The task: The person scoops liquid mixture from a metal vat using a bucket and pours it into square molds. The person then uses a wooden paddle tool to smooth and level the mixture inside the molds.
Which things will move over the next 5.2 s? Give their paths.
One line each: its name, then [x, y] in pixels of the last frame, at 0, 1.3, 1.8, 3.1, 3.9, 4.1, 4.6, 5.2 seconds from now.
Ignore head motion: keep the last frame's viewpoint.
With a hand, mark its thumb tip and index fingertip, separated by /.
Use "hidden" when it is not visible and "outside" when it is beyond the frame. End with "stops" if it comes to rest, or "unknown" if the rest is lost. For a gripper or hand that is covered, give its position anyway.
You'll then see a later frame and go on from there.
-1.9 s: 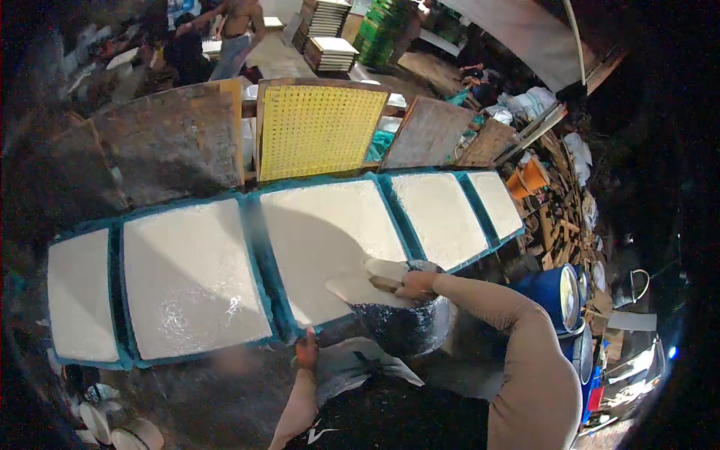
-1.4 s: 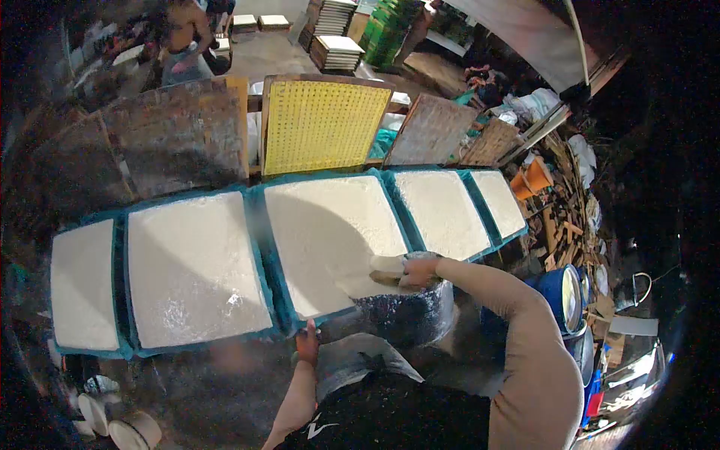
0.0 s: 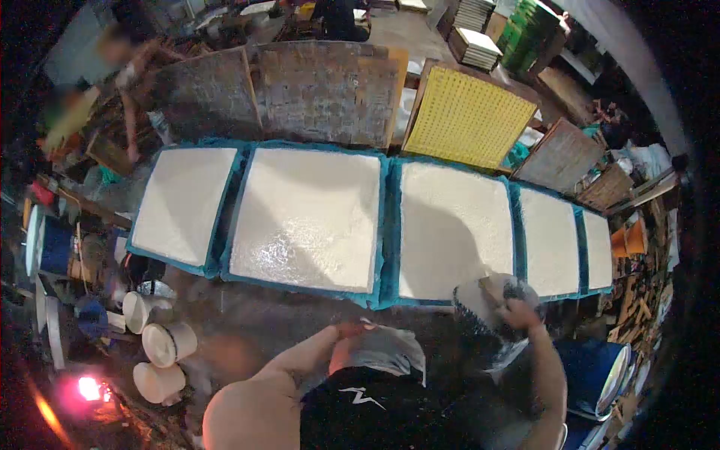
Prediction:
black bucket with wooden handle: [495, 317] [291, 291] [289, 289] [505, 421] outside outside outside outside
left hand: [363, 305]/[365, 304] [245, 277]/[257, 283] [248, 277]/[261, 281] [429, 352]/[424, 353] [565, 363]/[562, 365] [583, 397]/[580, 397] [564, 444]/[566, 440] [559, 447]/[561, 441]
right hand: [499, 310]/[504, 305] [284, 271]/[299, 275] [279, 263]/[302, 264] [505, 422]/[506, 418] outside outside outside [458, 445]/[457, 444]

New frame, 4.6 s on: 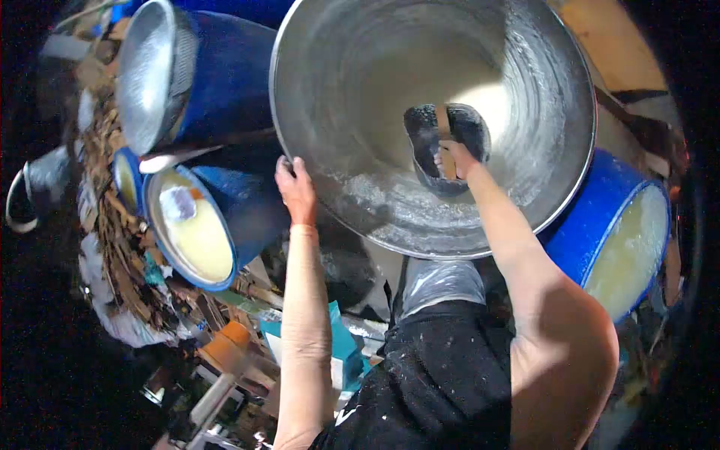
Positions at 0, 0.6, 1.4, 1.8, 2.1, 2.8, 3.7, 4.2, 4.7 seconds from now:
black bucket with wooden handle: [447, 146] [476, 104] [435, 86] [397, 112] [406, 152] [496, 320] [521, 341] [508, 371] [525, 410]
left hand: [299, 155]/[286, 152] [276, 102]/[266, 108] [265, 124]/[256, 124] [282, 87]/[281, 95] [289, 83]/[285, 93] [299, 133]/[265, 135] [435, 282]/[418, 275] [476, 356]/[464, 357] [509, 445]/[499, 448]
right hand: [439, 137]/[440, 147] [461, 106]/[463, 111] [413, 91]/[420, 86] [396, 126]/[401, 122] [403, 166]/[407, 160] [474, 343]/[482, 319] [507, 373]/[514, 334] [526, 373]/[520, 362] [525, 421]/[523, 411]

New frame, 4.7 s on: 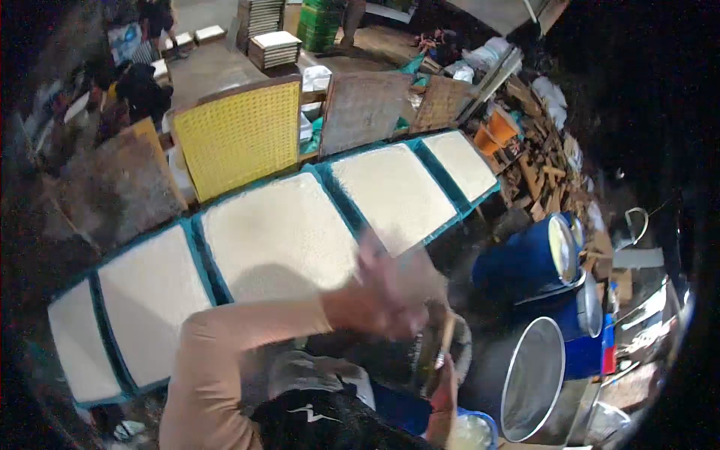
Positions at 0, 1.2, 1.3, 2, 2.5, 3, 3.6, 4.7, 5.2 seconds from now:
black bucket with wooden handle: [428, 349] [217, 395] [202, 394] [191, 380] [212, 376] [194, 375] [191, 376] [181, 380] [179, 374]
left hand: [395, 307]/[401, 286] [152, 371]/[159, 376] [159, 377]/[166, 381] [170, 384]/[175, 389] [171, 385]/[180, 389] [130, 357]/[134, 345] [83, 354]/[65, 329] [95, 356]/[78, 334] [90, 353]/[75, 333]
right hand: [454, 353]/[440, 349] [222, 412]/[230, 395] [205, 410]/[213, 393] [186, 385]/[195, 377] [211, 386]/[219, 378] [191, 380]/[193, 358] [187, 377]/[196, 373] [176, 376]/[184, 377] [175, 370]/[183, 370]

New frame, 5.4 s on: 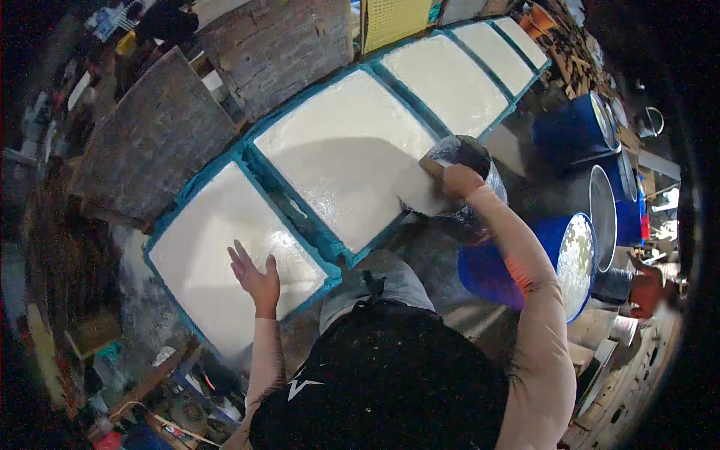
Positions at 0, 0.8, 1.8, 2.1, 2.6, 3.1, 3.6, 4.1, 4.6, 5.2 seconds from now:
black bucket with wooden handle: [450, 184] [456, 188] [410, 296] [318, 338] [277, 320] [268, 322] [220, 361] [475, 296] [582, 213] [626, 176]
left hand: [271, 256]/[236, 239] [278, 292]/[250, 283] [232, 350]/[228, 346] [232, 349]/[226, 344] [226, 357]/[228, 353] [235, 365]/[234, 361] [204, 372]/[197, 364] [322, 296]/[322, 289] [461, 170]/[454, 170] [529, 148]/[520, 145]
right hand: [444, 183]/[448, 179] [452, 190]/[453, 185] [431, 302]/[431, 285] [334, 349]/[332, 334] [260, 312]/[257, 302] [253, 320]/[253, 311] [232, 376]/[232, 359] [472, 301]/[484, 279] [586, 212]/[583, 215] [627, 177]/[624, 180]

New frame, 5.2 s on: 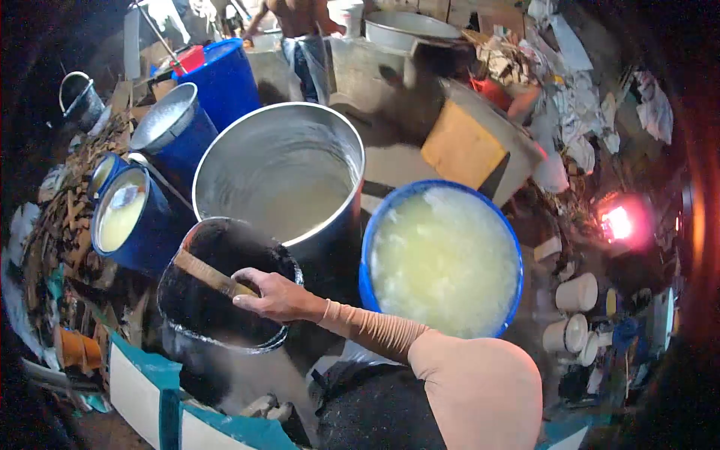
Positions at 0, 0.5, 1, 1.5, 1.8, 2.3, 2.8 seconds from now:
black bucket with wooden handle: [229, 286] [210, 212] [233, 184] [290, 191] [298, 199] stops
left hand: [292, 391]/[289, 391] [227, 334]/[226, 340] [195, 201]/[202, 207] [198, 200]/[198, 213] [197, 198]/[197, 213] stops
right hand: [238, 299]/[238, 280] [212, 209]/[225, 203] [233, 189]/[247, 182] [287, 202]/[303, 184] [303, 211]/[309, 196] [304, 213]/[311, 203] [304, 212]/[309, 203]

